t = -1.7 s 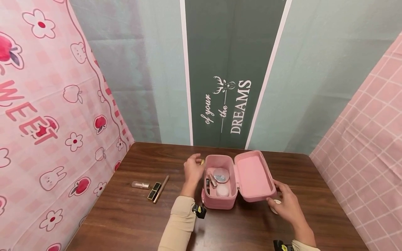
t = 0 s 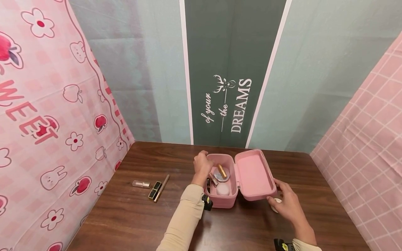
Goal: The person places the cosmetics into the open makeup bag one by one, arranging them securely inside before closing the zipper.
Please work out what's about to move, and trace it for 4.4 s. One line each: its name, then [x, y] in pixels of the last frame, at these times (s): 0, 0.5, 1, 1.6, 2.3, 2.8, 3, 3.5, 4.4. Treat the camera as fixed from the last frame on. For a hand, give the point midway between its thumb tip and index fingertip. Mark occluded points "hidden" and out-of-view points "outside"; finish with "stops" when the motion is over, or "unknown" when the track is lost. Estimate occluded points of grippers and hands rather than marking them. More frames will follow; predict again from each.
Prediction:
left hand: [214, 157] [216, 159] [213, 174] [208, 177] [197, 182] [185, 184] [181, 184] [176, 183] [170, 183]

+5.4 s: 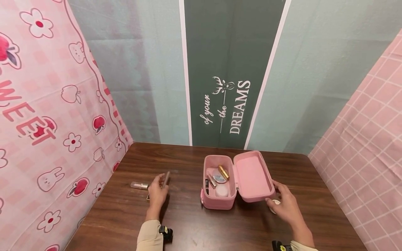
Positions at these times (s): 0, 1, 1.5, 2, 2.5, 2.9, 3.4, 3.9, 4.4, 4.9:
slim bronze makeup pencil: [164, 185] [171, 184] [178, 183] [184, 179] [192, 175] [199, 174] [204, 172] [207, 176] [210, 179] [219, 177]
left hand: [168, 182] [174, 183] [182, 182] [188, 178] [195, 175] [202, 174] [207, 170] [210, 167] stops

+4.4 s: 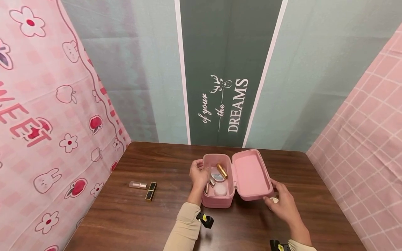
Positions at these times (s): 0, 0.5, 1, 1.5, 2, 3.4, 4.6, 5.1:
slim bronze makeup pencil: [209, 178] [217, 176] stops
left hand: [209, 165] [208, 167] [208, 175] [195, 180] [180, 184] [155, 190] [152, 187] [157, 188]

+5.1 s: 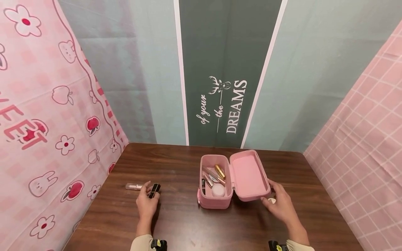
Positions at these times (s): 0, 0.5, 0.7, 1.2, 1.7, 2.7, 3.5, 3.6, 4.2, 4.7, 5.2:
black and gold square lipstick: [154, 190] [158, 189] [160, 188] [163, 185] [171, 181] [185, 177] [192, 174] [193, 173] [200, 170] [204, 169] [206, 188]
left hand: [155, 189] [159, 188] [161, 186] [165, 184] [174, 180] [189, 176] [195, 171] [196, 171] [203, 169] stops

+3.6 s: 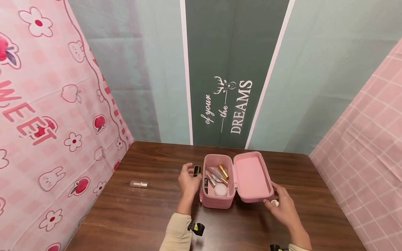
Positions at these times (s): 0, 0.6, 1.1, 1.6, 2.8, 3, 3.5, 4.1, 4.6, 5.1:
black and gold square lipstick: [197, 172] [203, 170] [207, 169] [209, 187] stops
left hand: [199, 171] [207, 169] [210, 167] [209, 167] [202, 178] [197, 179] [180, 182] [166, 184] [157, 184] [148, 184]

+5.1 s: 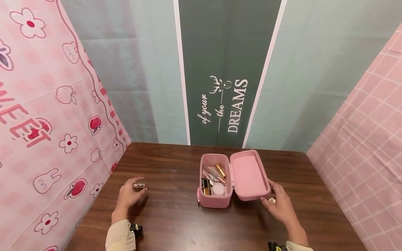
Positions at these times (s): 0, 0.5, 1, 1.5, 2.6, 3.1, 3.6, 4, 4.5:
clear lip gloss with silver cap: [136, 186] [137, 185] [140, 188] [142, 187] [143, 185] [153, 183] [163, 183] [170, 181] [181, 177]
left hand: [146, 185] [141, 186] [141, 188] [143, 190] [144, 186] [154, 185] [163, 185] [169, 184] [181, 179]

